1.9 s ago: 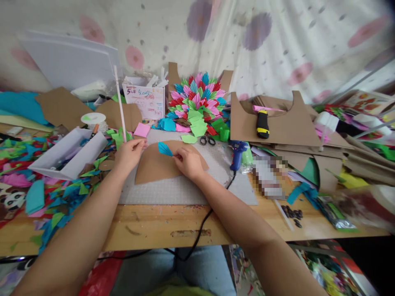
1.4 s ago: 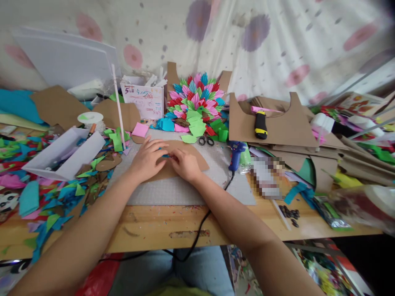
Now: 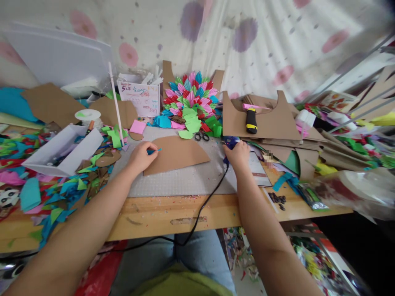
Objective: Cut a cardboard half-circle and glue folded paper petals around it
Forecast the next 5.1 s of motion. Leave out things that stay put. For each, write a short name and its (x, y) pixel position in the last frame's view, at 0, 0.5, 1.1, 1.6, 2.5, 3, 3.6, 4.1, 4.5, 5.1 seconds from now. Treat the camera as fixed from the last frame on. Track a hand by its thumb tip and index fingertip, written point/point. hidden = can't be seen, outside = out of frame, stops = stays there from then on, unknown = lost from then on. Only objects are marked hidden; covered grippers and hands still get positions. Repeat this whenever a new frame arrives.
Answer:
blue paper petal: (153, 150) (146, 146) (151, 149) stops
blue hot glue gun: (231, 144) (240, 137) (202, 139) (182, 155) (174, 159) (176, 158) (176, 157) (176, 157) (201, 148) (231, 137)
left hand: (157, 151)/(156, 152) (148, 147)/(148, 147) (156, 149)/(155, 149) (152, 146)/(151, 145) (156, 148)/(153, 147) stops
right hand: (226, 145)/(234, 143) (232, 144)/(233, 146) (202, 141)/(201, 147) (178, 162)/(183, 163) (170, 168)/(174, 164) (172, 167)/(178, 164) stops

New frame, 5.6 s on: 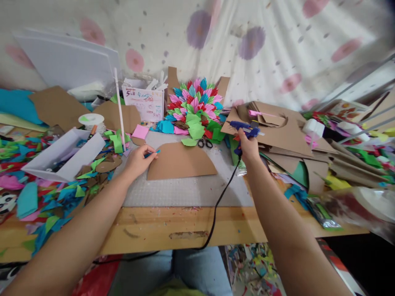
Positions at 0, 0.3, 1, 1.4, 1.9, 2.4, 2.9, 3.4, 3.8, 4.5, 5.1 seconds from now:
blue paper petal: (151, 153) (152, 154) (151, 154) (151, 155) (154, 159) (158, 163) (162, 159) (157, 163) (149, 175) (147, 177) (146, 177)
blue hot glue gun: (243, 143) (247, 141) (258, 137) (228, 151) (230, 152) (230, 156) stops
cardboard sheet with curved cutout: (265, 139) (270, 136) (280, 131) (276, 133) stops
left hand: (156, 154)/(154, 154) (157, 154)/(155, 154) (157, 155)/(155, 154) (156, 155)/(156, 155) (158, 159)/(158, 160) (159, 165)/(162, 165) (157, 153)/(155, 149) (157, 154)/(153, 151) (146, 151)/(143, 150) (143, 156)/(142, 155) (141, 156)/(141, 155)

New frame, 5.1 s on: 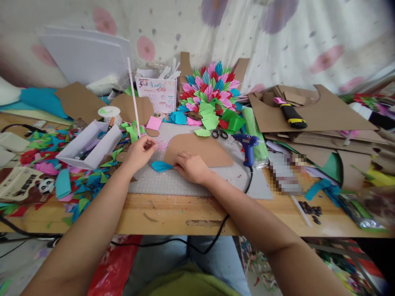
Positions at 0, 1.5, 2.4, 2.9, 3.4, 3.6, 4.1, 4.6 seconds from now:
left hand: (156, 146)/(155, 145) (156, 146)/(155, 145) (155, 146)/(155, 145) (156, 146)/(155, 145) (156, 146)/(155, 145) (156, 146)/(155, 145) (165, 167)/(163, 162) (164, 165)/(162, 162)

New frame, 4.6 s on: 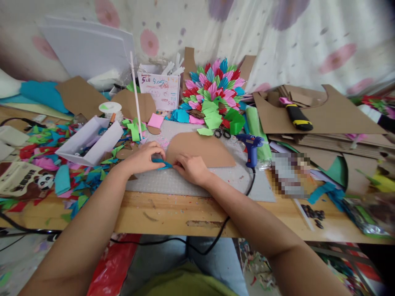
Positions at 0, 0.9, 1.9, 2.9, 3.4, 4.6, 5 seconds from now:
green paper petal: (206, 132) (204, 131) (199, 151) (198, 149) stops
left hand: (165, 164)/(163, 160) (152, 140)/(154, 136) (190, 156)/(193, 153) (194, 154)/(193, 153) (192, 151)/(192, 150) stops
right hand: (174, 166)/(175, 165) (202, 144)/(201, 140) (206, 151)/(199, 145) (204, 153)/(201, 144) (204, 151)/(198, 144) stops

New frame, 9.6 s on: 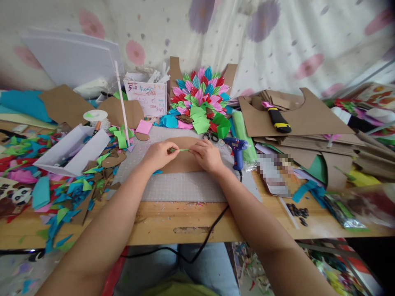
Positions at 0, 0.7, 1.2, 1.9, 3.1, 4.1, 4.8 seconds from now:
green paper petal: (182, 150) (178, 151) (177, 151) (174, 150) (158, 152) (152, 161) (151, 163)
left hand: (177, 152)/(178, 152) (180, 152)/(183, 150) (179, 152)/(182, 150) (177, 151)/(179, 152) (161, 144)/(158, 141) (140, 141)/(136, 136) (140, 144)/(138, 136)
right hand: (190, 150)/(187, 150) (186, 151)/(184, 151) (185, 152)/(185, 152) (185, 153)/(184, 152) (166, 157)/(166, 157) (166, 162)/(165, 163) (163, 164)/(164, 165)

